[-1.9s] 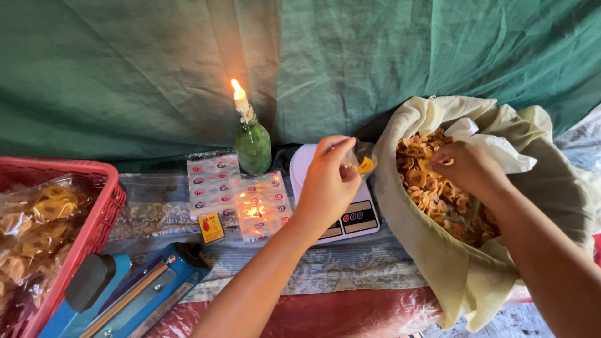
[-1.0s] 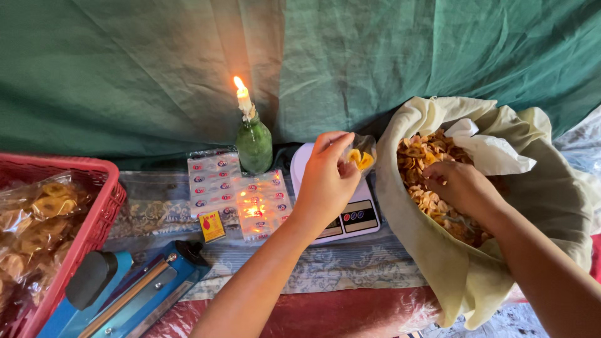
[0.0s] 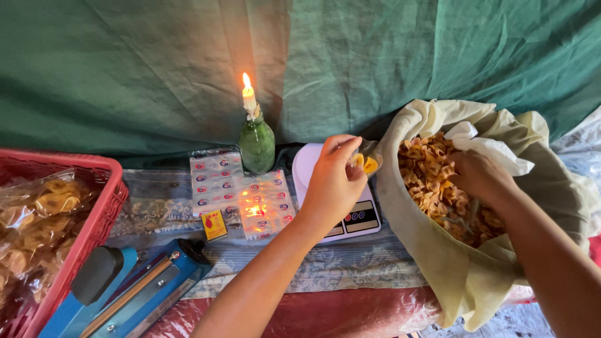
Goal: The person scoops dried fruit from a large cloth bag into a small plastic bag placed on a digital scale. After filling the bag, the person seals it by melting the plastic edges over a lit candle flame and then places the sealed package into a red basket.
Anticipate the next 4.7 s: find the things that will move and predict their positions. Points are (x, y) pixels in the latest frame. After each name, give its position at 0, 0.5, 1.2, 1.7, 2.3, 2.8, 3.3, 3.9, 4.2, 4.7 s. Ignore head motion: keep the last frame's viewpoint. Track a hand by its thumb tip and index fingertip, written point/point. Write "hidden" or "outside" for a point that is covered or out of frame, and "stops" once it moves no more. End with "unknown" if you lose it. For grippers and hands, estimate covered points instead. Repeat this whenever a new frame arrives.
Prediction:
small clear plastic bag: (366, 161) (367, 161) (364, 168) (347, 169) (348, 162) (350, 159) (351, 161) (360, 164) (356, 164) (362, 164)
left hand: (359, 168)/(360, 140) (360, 170)/(361, 142) (355, 164)/(357, 140) (334, 157)/(343, 139) (337, 154)/(337, 130) (337, 152)/(338, 130) (338, 154)/(340, 131) (346, 161)/(349, 140) (342, 158)/(345, 137) (349, 163)/(350, 141)
right hand: (454, 176)/(447, 159) (433, 175)/(441, 162) (383, 176)/(370, 161) (370, 166)/(370, 165) (445, 210)/(436, 175) (451, 146)/(444, 134) (426, 184)/(433, 176) (404, 143)/(401, 127) (426, 170)/(428, 155) (424, 141)/(424, 136)

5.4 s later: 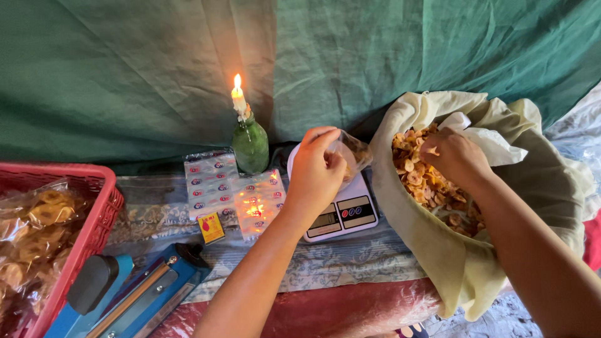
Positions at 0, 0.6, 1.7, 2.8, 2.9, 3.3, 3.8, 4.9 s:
small clear plastic bag: (351, 157) (358, 160) (361, 162) (352, 156) (353, 158) (352, 157) (356, 162) (340, 165)
yellow dried fruit slice: hidden (407, 136) (376, 147) hidden hidden hidden hidden hidden
left hand: (337, 156)/(338, 133) (344, 161)/(344, 141) (344, 162)/(347, 142) (339, 156)/(339, 133) (338, 156)/(340, 133) (338, 157)/(339, 134) (340, 159)/(343, 137) (323, 156)/(329, 140)
right hand: (422, 162)/(423, 150) (413, 138)/(417, 131) (384, 147)/(388, 140) (423, 170)/(414, 156) (423, 167)/(415, 155) (429, 164)/(423, 152) (388, 144)/(383, 126) (362, 146)/(357, 144)

